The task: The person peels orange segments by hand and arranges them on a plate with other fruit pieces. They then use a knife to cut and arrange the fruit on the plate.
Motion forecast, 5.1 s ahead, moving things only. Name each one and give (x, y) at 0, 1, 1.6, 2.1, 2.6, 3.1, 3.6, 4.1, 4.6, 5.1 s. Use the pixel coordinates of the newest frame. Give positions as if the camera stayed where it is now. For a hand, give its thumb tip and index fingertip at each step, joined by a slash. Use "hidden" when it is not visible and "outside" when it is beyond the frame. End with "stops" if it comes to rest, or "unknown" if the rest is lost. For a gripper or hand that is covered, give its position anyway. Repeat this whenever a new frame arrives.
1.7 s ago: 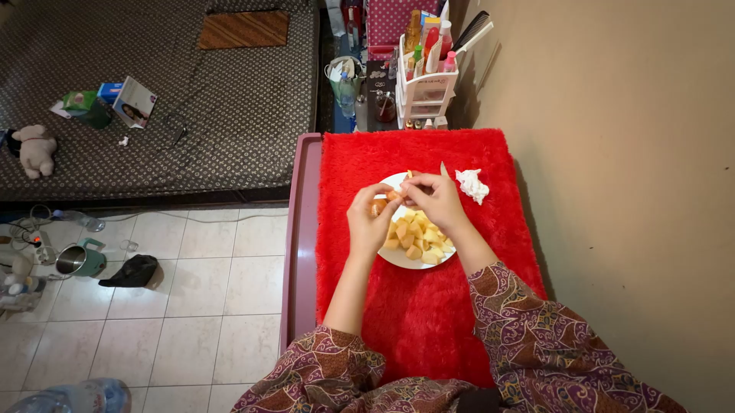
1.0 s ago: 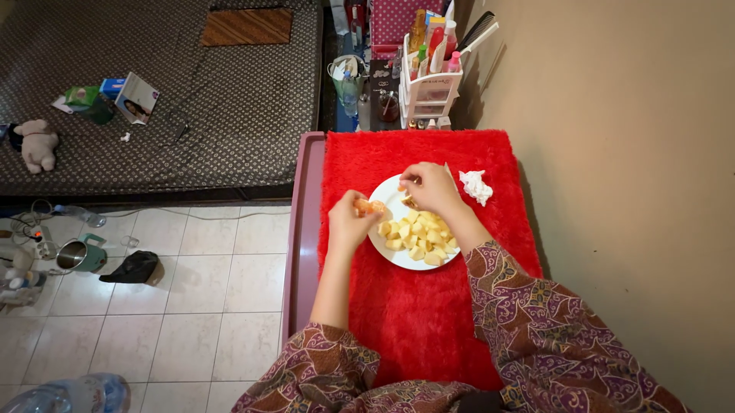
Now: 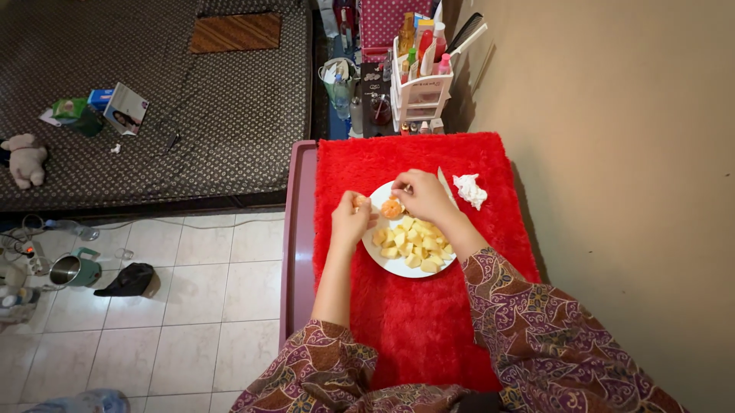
cluster of orange segments: (359, 203) (360, 224) (355, 230) (357, 228) (340, 236) (348, 229) (354, 226) (347, 222) (352, 221) (354, 217)
left hand: (369, 199)/(366, 200) (366, 226)/(362, 216) (372, 224)/(363, 216) (370, 220)/(364, 219) (355, 224)/(351, 223) (362, 221)/(358, 218) (370, 217)/(366, 213) (354, 214)/(355, 208) (356, 218)/(357, 212) (361, 211)/(359, 209)
right hand: (394, 193)/(396, 188) (372, 213)/(370, 208) (373, 218)/(369, 216) (374, 210)/(371, 212) (374, 218)/(374, 216) (367, 210)/(369, 210) (370, 213)/(368, 217) (373, 195)/(374, 200) (372, 204)/(376, 199) (367, 201)/(366, 200)

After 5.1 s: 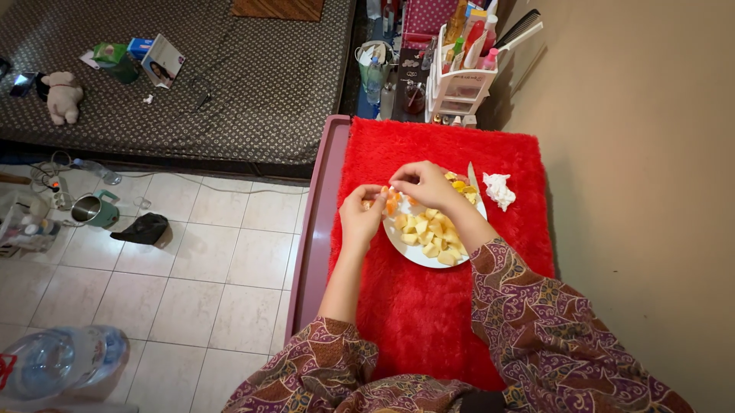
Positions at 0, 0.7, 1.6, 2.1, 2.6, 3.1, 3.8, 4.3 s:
cluster of orange segments: (377, 198) (375, 202) (403, 198) (408, 198) (409, 201) (406, 201) (380, 196) (390, 199)
left hand: (384, 194)/(382, 191) (384, 194)/(376, 194) (411, 207)/(401, 189) (417, 208)/(407, 186) (417, 209)/(413, 193) (415, 210)/(406, 192) (383, 198)/(376, 185) (392, 199)/(385, 192)
right hand: (392, 185)/(391, 184) (400, 184)/(403, 180) (416, 192)/(413, 192) (420, 202)/(420, 198) (422, 205)/(419, 199) (420, 201)/(416, 198) (404, 180)/(403, 178) (405, 196)/(397, 189)

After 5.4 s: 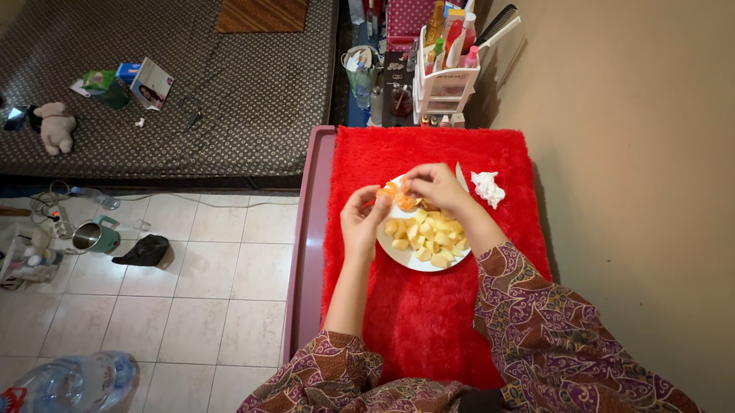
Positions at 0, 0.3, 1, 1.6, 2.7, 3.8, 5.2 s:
right hand: (408, 181)/(402, 183) (405, 174)/(405, 168) (401, 177)/(405, 174) (400, 193)/(397, 195) (413, 174)/(412, 172) (407, 169)/(408, 167) (395, 197)/(391, 198)

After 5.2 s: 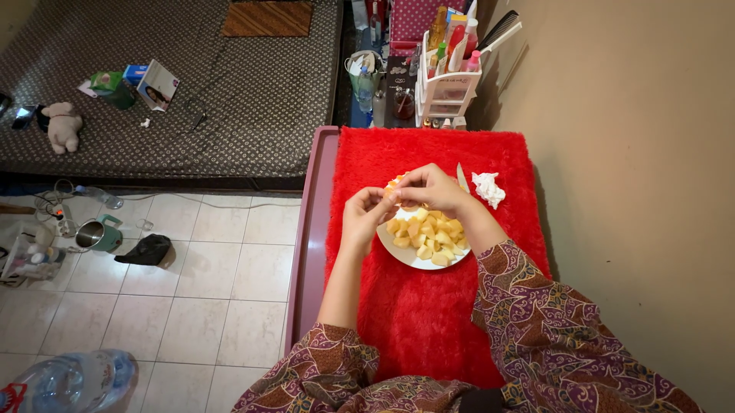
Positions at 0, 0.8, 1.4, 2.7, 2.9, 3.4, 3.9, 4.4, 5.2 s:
cluster of orange segments: (389, 194) (379, 192) (375, 192) (389, 196) (374, 194) (373, 194) (386, 193) (387, 197) hidden
left hand: (394, 194)/(390, 195) (379, 191)/(378, 191) (375, 190)/(372, 187) (383, 200)/(387, 191) (373, 196)/(374, 188) (373, 197)/(373, 192) (386, 198)/(381, 194) (383, 198)/(382, 193) (371, 204)/(369, 191)
right hand: (397, 193)/(393, 194) (400, 190)/(400, 188) (397, 210)/(395, 209) (398, 191)/(395, 194) (400, 193)/(398, 189) (399, 205)/(396, 202) (394, 196)/(387, 188) (395, 204)/(389, 192) (392, 203)/(391, 196)

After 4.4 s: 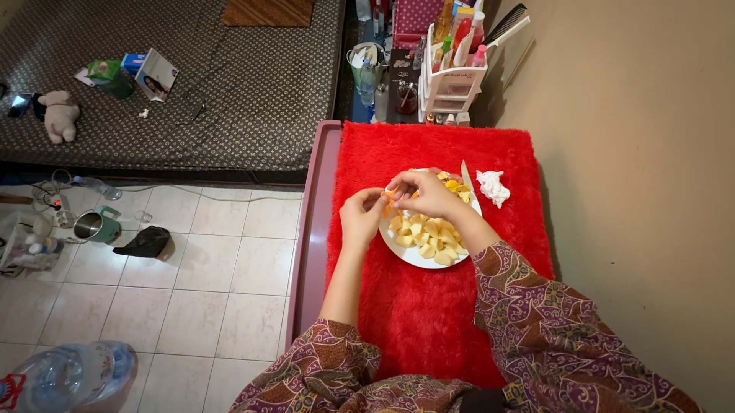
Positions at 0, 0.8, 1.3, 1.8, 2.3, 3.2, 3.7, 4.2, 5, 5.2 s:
left hand: (385, 197)/(384, 191) (373, 202)/(371, 190) (382, 210)/(381, 199) (388, 212)/(382, 195) (389, 211)/(381, 197) (386, 203)/(385, 186) (379, 197)/(375, 168) (380, 194)/(376, 165) (381, 192)/(385, 171) (381, 192)/(386, 173)
right hand: (397, 203)/(391, 191) (393, 201)/(393, 195) (390, 197)/(388, 192) (400, 203)/(398, 198) (397, 190)/(399, 185) (402, 213)/(402, 205) (406, 180)/(408, 176) (395, 174)/(396, 171) (419, 175)/(418, 169) (421, 184)/(414, 174)

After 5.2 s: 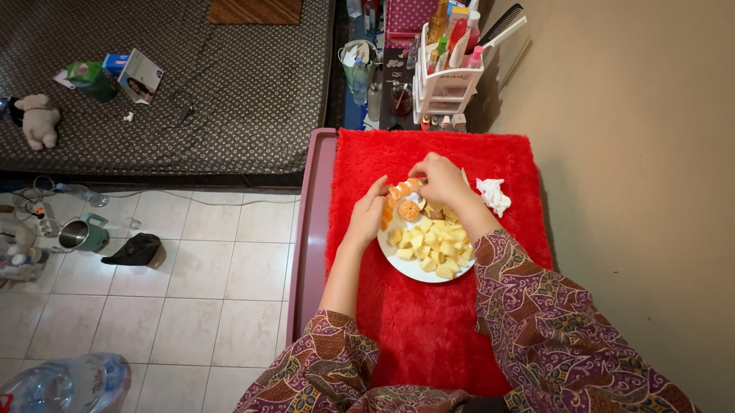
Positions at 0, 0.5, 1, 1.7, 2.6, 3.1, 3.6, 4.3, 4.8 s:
peeled mandarin orange: (408, 210) (408, 210) (408, 210) (407, 200) (427, 209) (433, 204) (432, 193) stops
left hand: (380, 197)/(385, 177) (380, 198)/(385, 178) (396, 208)/(398, 187) (382, 219)/(381, 200) (423, 224)/(416, 200) (427, 215)/(421, 191) (435, 206)/(426, 184) (432, 205)/(428, 177) (438, 204)/(424, 178)
right hand: (420, 189)/(413, 178) (420, 190)/(411, 177) (426, 182)/(421, 182) (404, 208)/(408, 193) (432, 218)/(434, 201) (440, 207)/(439, 199) (451, 190)/(451, 194) (435, 188)/(433, 182) (446, 180)/(446, 182)

